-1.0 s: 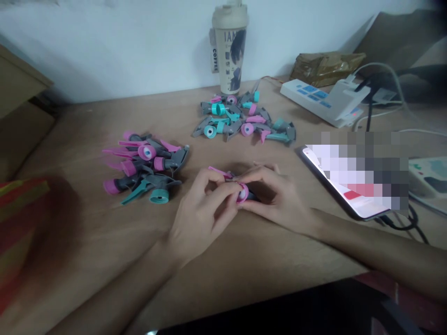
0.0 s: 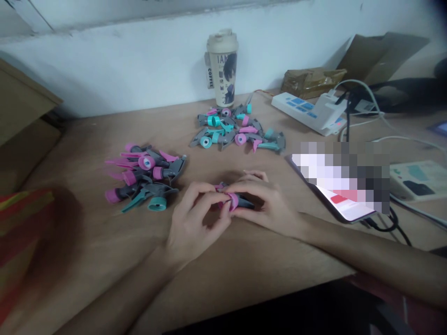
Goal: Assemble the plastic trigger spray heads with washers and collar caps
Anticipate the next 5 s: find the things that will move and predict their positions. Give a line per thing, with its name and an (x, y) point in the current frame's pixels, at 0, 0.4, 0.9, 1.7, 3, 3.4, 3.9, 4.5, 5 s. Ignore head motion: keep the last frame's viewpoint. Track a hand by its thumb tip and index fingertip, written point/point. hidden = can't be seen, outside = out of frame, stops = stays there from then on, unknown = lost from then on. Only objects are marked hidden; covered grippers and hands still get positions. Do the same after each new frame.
pink and grey trigger spray head: (236, 199) (237, 199) (232, 194) (221, 191) (231, 210) (232, 209) (228, 206) (234, 212) (235, 215)
white washer: (232, 199) (231, 197) (230, 195) (229, 187) (240, 202) (239, 200) (237, 198) hidden hidden
left hand: (222, 204)/(228, 201) (222, 202)/(227, 200) (221, 206)/(223, 200) (221, 196)/(221, 188) (232, 210)/(244, 194) (232, 211)/(244, 195) (235, 210)/(237, 192) (239, 214)/(243, 200) (242, 216)/(245, 204)
right hand: (230, 214)/(225, 195) (230, 215)/(222, 196) (231, 210)/(225, 189) (236, 196)/(227, 177) (238, 206)/(233, 190) (238, 204)/(236, 195) (236, 200)/(237, 194) (239, 201)/(241, 192) (240, 203)/(241, 193)

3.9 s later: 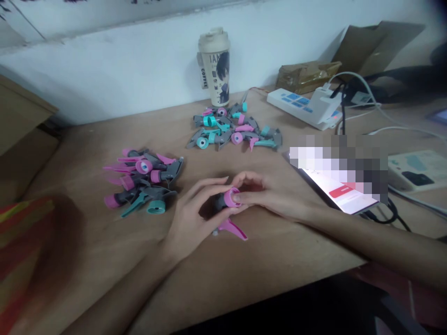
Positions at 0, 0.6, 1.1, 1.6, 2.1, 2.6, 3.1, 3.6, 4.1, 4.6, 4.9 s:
pink and grey trigger spray head: (226, 207) (232, 212) (233, 214) (226, 205) (226, 213) (226, 216) (229, 220) (218, 199) (250, 193) (244, 204) (246, 202)
white washer: (235, 197) hidden hidden (228, 196) (228, 203) (229, 207) (234, 209) (216, 195) (239, 193) hidden hidden
left hand: (233, 210)/(234, 191) (238, 213)/(241, 199) (240, 216)/(243, 203) (234, 212)/(236, 185) (232, 221)/(242, 190) (234, 223)/(245, 198) (238, 224)/(246, 209) (230, 209)/(220, 186) (229, 214)/(232, 186) (229, 210)/(236, 200) (229, 211)/(236, 199)
right hand: (234, 200)/(234, 194) (237, 201)/(238, 192) (238, 203)/(239, 193) (239, 205)/(236, 182) (245, 209)/(237, 211) (241, 208)/(232, 211) (242, 206)/(230, 208) (237, 214)/(235, 175) (240, 196)/(235, 196) (232, 213)/(237, 208) (231, 210)/(233, 196)

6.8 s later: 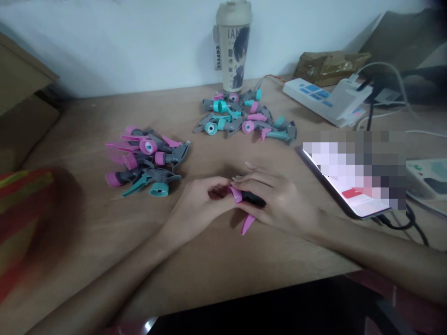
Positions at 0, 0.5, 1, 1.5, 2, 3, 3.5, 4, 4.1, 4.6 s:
pink and grey trigger spray head: (248, 199) (245, 194) (247, 188) (248, 192) (250, 194) (252, 192) (248, 194) (233, 144) (206, 140) (175, 153)
white washer: hidden hidden (221, 170) (239, 188) (240, 190) (242, 189) (239, 190) (220, 137) (188, 134) hidden
left hand: (240, 198)/(242, 197) (232, 193)/(232, 199) (215, 168)/(217, 179) (236, 188)/(229, 194) (235, 193)/(236, 190) (236, 197)/(237, 198) (239, 200)/(241, 192) (238, 206)/(228, 218) (247, 221)/(232, 231) (247, 220)/(235, 227)
right hand: (238, 203)/(233, 191) (239, 196)/(234, 191) (240, 198)/(240, 178) (241, 207)/(238, 182) (240, 207)/(238, 185) (243, 202)/(239, 183) (243, 201)/(239, 183) (214, 150)/(218, 136) (183, 147)/(188, 135) (184, 150)/(180, 140)

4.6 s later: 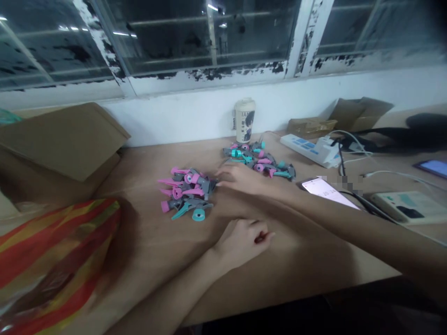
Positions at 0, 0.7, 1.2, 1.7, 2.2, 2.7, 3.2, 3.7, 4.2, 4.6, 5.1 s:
pink and grey trigger spray head: (208, 185) (221, 186) stops
pink and grey trigger spray head: (265, 168) (261, 167) (275, 197) (271, 212) (272, 222) (272, 217) (271, 221) (271, 210) (273, 210) stops
white washer: (258, 167) (262, 179) (265, 191) (261, 210) hidden hidden hidden (263, 209) (267, 209) (264, 214) (264, 212)
left hand: (270, 236)/(262, 243) (270, 235)/(263, 242) (253, 209)/(251, 213) (261, 216)/(257, 211) (261, 225)/(256, 218) (261, 217)/(259, 213) (262, 222)/(258, 216) (261, 212)/(257, 209) (261, 215)/(268, 207) (259, 213)/(264, 212) (260, 213)/(263, 211)
right hand: (220, 183)/(216, 177) (255, 164)/(256, 160) (268, 201)/(268, 191) (263, 222)/(258, 207) (261, 232)/(256, 218) (260, 225)/(258, 215) (260, 230)/(258, 219) (263, 219)/(260, 205) (266, 219)/(264, 205) (263, 223)/(263, 210) (263, 224)/(263, 210)

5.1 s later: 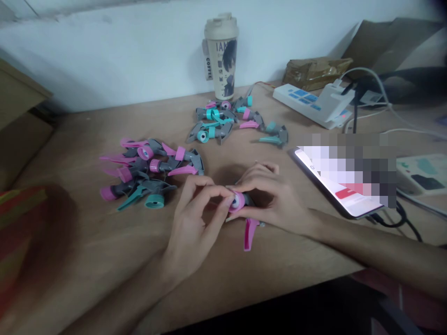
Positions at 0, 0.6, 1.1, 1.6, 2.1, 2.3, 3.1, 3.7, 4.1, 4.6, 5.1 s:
pink and grey trigger spray head: (246, 204) (245, 206) (244, 205) (246, 198) (244, 198) (244, 198) (246, 199) (250, 202) (254, 202) (264, 198) (257, 194)
white washer: (234, 200) hidden hidden (222, 189) (234, 194) (235, 192) (232, 197) (238, 196) (243, 195) (249, 194) hidden
left hand: (229, 202)/(232, 199) (230, 205)/(233, 205) (228, 199)/(230, 206) (215, 192)/(216, 185) (226, 207)/(245, 205) (228, 205)/(242, 201) (230, 202)/(227, 197) (232, 203)/(231, 201) (236, 203)/(236, 210) (235, 201)/(239, 199) (234, 203)/(236, 204)
right hand: (232, 217)/(234, 197) (232, 217)/(237, 204) (230, 219)/(233, 200) (235, 211)/(234, 187) (235, 216)/(231, 189) (236, 213)/(232, 188) (234, 212)/(233, 192) (234, 214)/(233, 198) (234, 204)/(233, 204) (246, 179)/(247, 182) (247, 211)/(241, 193)

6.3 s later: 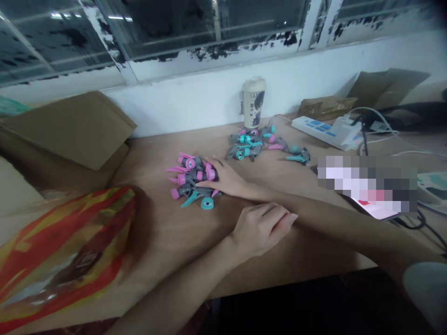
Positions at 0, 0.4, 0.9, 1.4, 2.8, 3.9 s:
pink and grey trigger spray head: hidden (215, 190) (231, 183) stops
teal and grey trigger spray head: (300, 155) (300, 155) hidden hidden (282, 208) (280, 204)
left hand: (294, 217)/(287, 226) (287, 210)/(283, 221) (278, 199)/(276, 212) (259, 188)/(258, 193) (275, 205)/(276, 197) (276, 193)/(274, 188)

